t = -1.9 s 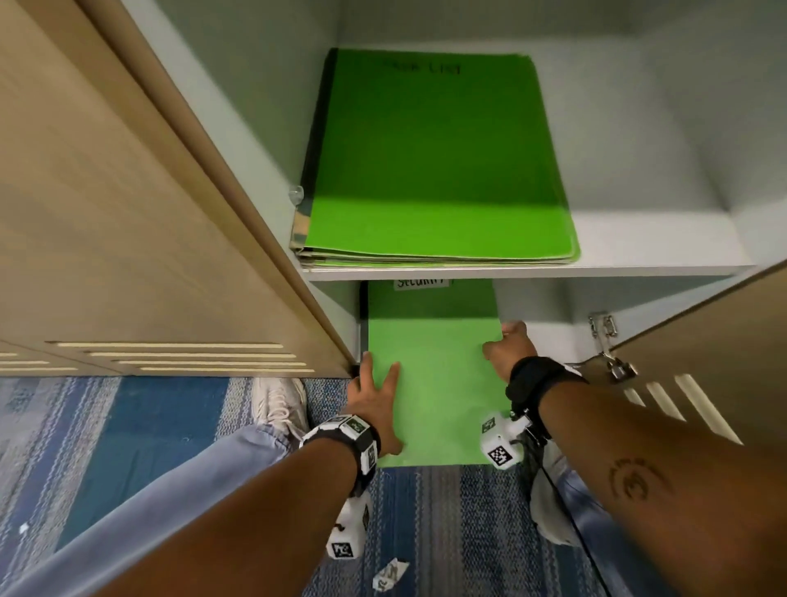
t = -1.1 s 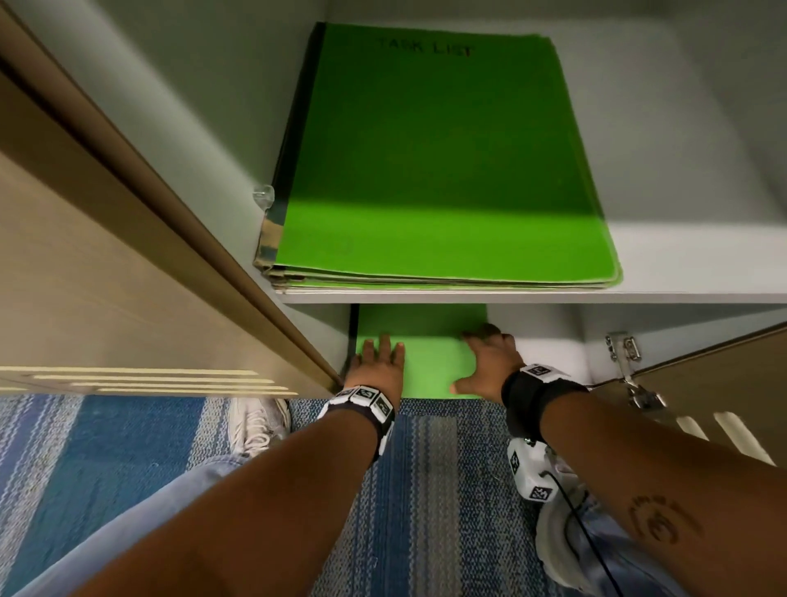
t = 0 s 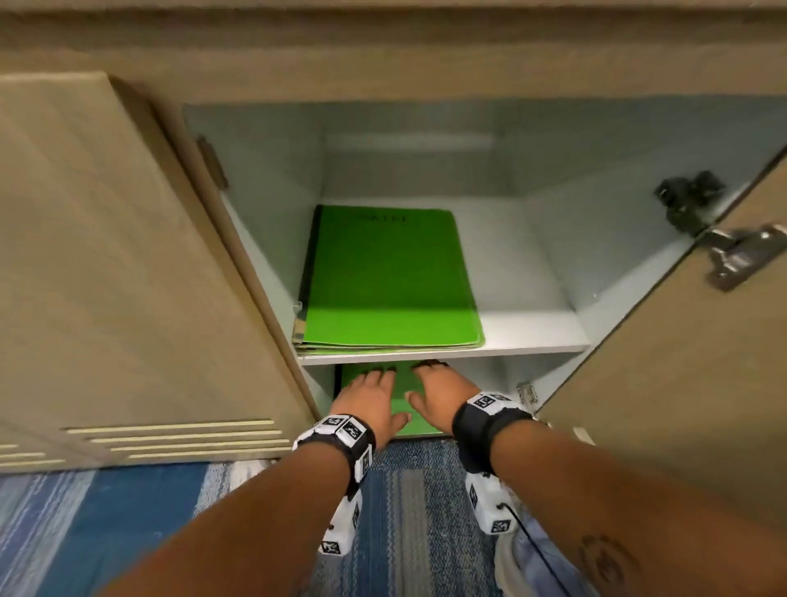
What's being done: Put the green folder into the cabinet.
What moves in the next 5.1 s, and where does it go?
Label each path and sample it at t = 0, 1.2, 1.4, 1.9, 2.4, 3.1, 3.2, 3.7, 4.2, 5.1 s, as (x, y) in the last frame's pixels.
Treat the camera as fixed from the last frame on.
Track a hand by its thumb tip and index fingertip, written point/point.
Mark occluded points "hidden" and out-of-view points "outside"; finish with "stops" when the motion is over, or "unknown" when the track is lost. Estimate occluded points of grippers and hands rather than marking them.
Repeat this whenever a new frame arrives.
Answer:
green folder marked B: hidden hidden outside hidden hidden hidden hidden hidden (481, 477) (401, 260)
left hand: (408, 411)/(390, 368) outside outside outside unknown

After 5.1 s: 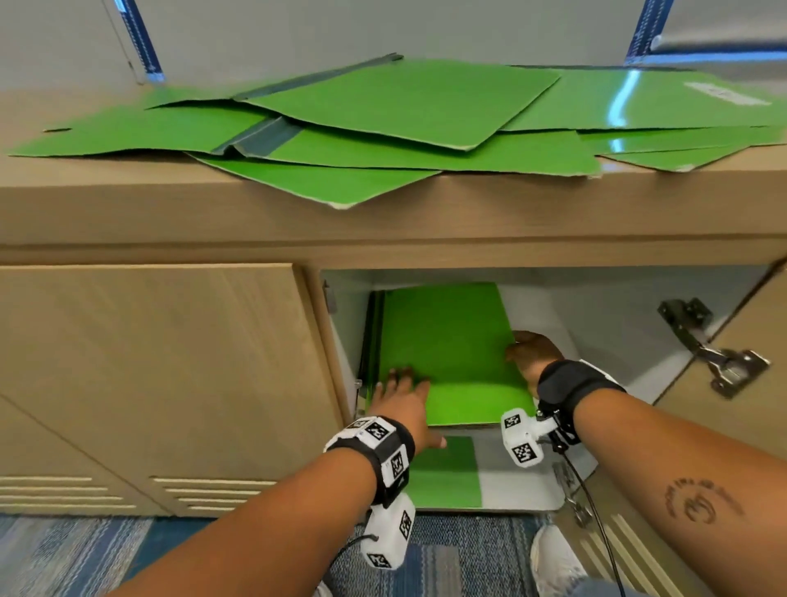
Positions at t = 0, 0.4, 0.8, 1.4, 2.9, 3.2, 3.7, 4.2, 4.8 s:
plain green folder with narrow dark spine: (393, 101) (393, 101) (393, 101) (393, 101) (413, 79) (488, 38) outside outside (455, 357)
left hand: (443, 439)/(425, 380) (403, 420)/(416, 393) (396, 421)/(410, 397) (450, 383)/(435, 346) (562, 100)/(514, 119) outside unknown
right hand: (505, 360)/(495, 347) (488, 370)/(489, 355) (479, 371)/(495, 360) (458, 342)/(461, 314) (571, 52)/(563, 79) (654, 56)/outside outside outside (531, 417)/(521, 392)

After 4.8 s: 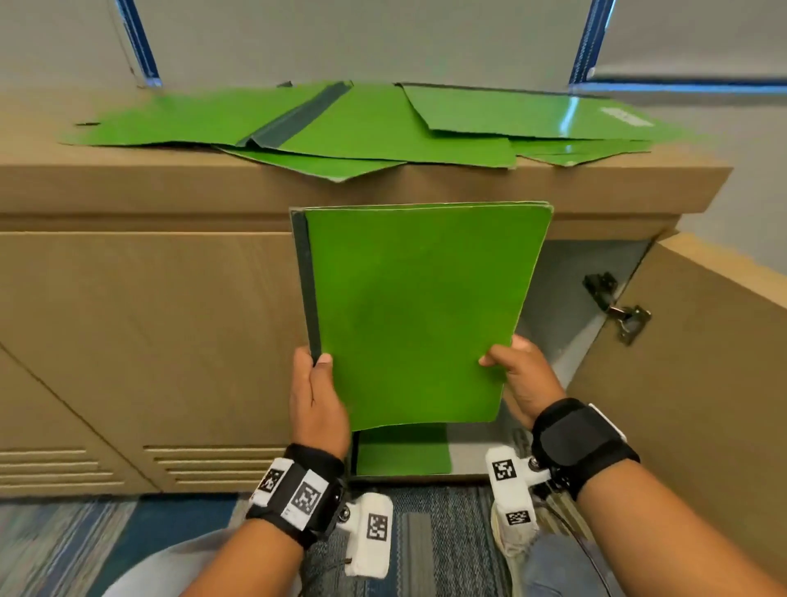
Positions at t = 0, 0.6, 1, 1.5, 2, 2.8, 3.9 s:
plain green folder with narrow dark spine: (421, 314) (431, 311) (423, 319) (407, 333) (406, 331) (414, 334) (414, 334)
left hand: (324, 358)/(332, 371) (366, 327)/(363, 326) (427, 394)/(427, 341) (398, 386)/(410, 351) (412, 377)/(410, 342) (451, 136)/(471, 119) (506, 151)/(454, 132)
right hand: (480, 362)/(473, 343) (477, 339)/(472, 319) (461, 331)/(458, 312) (447, 343)/(443, 330) (444, 336)/(449, 317) (465, 114)/(460, 125) (545, 73)/(536, 120)

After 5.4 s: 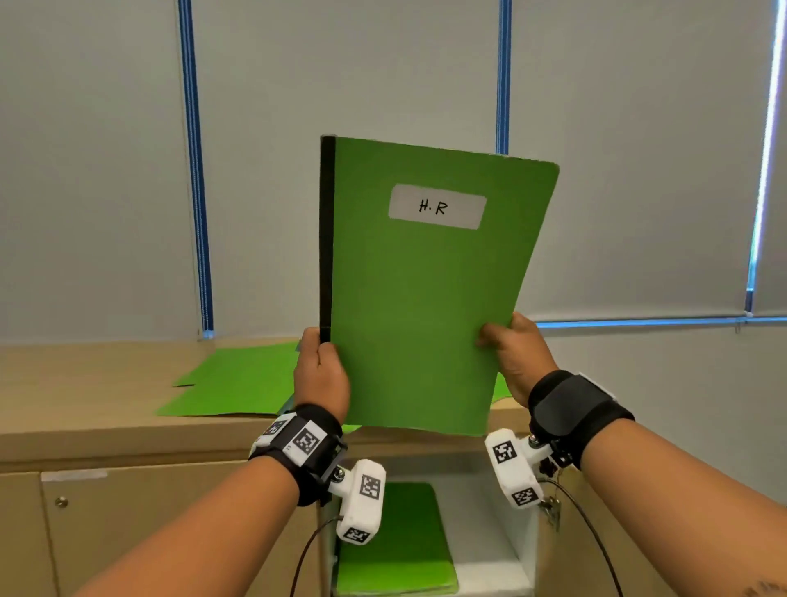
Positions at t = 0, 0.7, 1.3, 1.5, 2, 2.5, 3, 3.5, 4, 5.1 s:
green folder labelled H.R: (424, 286) (401, 555) outside outside outside outside outside outside outside outside
left hand: (323, 341)/(339, 343) outside outside outside outside outside outside outside outside (379, 404)/(379, 390)
right hand: (479, 340)/(467, 320) (454, 594)/(452, 581) outside outside outside outside outside outside outside (408, 388)/(404, 389)

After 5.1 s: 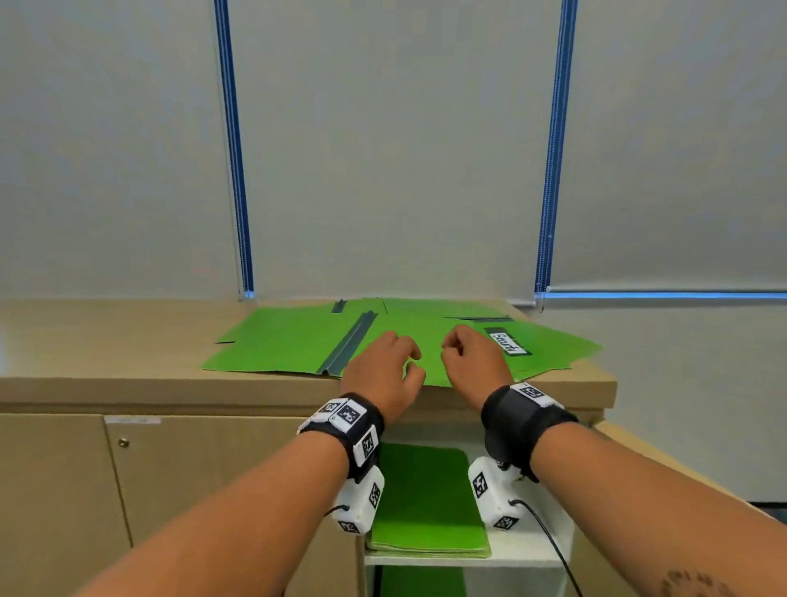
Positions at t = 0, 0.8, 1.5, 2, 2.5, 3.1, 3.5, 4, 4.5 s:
plain green folder with wide grey spine: (381, 337) (403, 331) (403, 257) (422, 379) (439, 476) (441, 494) (437, 493) (427, 494) (424, 491)
left hand: (417, 365)/(417, 351) (380, 347)/(366, 330) (309, 280)/(312, 298) (347, 421)/(341, 413) (372, 523)/(363, 508) (401, 526)/(381, 494) (428, 547)/(407, 515) (410, 548)/(415, 518) (416, 549)/(416, 515)
right hand: (448, 351)/(444, 352) (463, 349)/(453, 327) (463, 314)/(473, 286) (480, 427)/(474, 405) (488, 525)/(481, 509) (482, 524)/(491, 502) (483, 525)/(479, 500) (468, 520)/(468, 501) (453, 525)/(467, 496)

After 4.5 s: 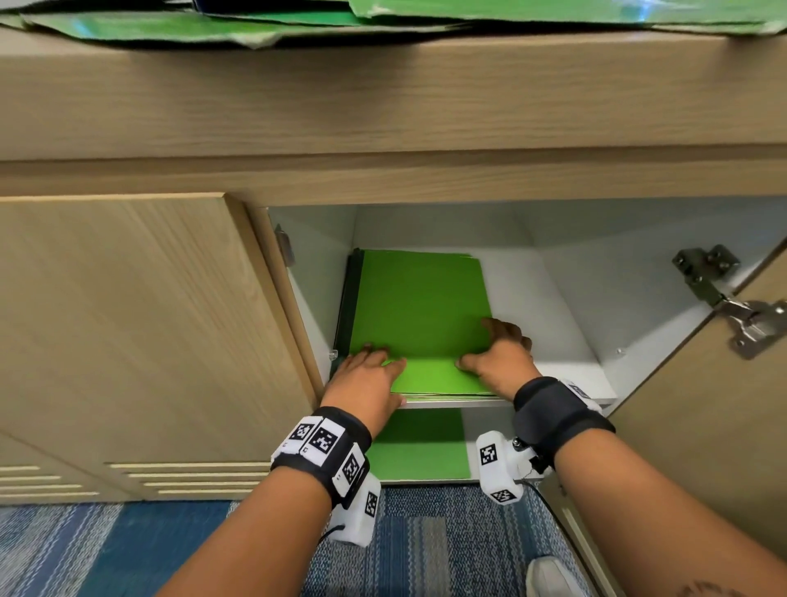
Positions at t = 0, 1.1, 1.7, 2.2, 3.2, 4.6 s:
plain green folder with wide grey spine: (418, 320) (455, 343) (455, 343) (455, 343) (455, 343) hidden
green folder with scribbled Security label: (553, 10) (553, 10) outside outside outside (454, 309)
left hand: (406, 394)/(405, 350) outside outside/(436, 10) unknown
right hand: (459, 360)/(481, 321) outside outside unknown

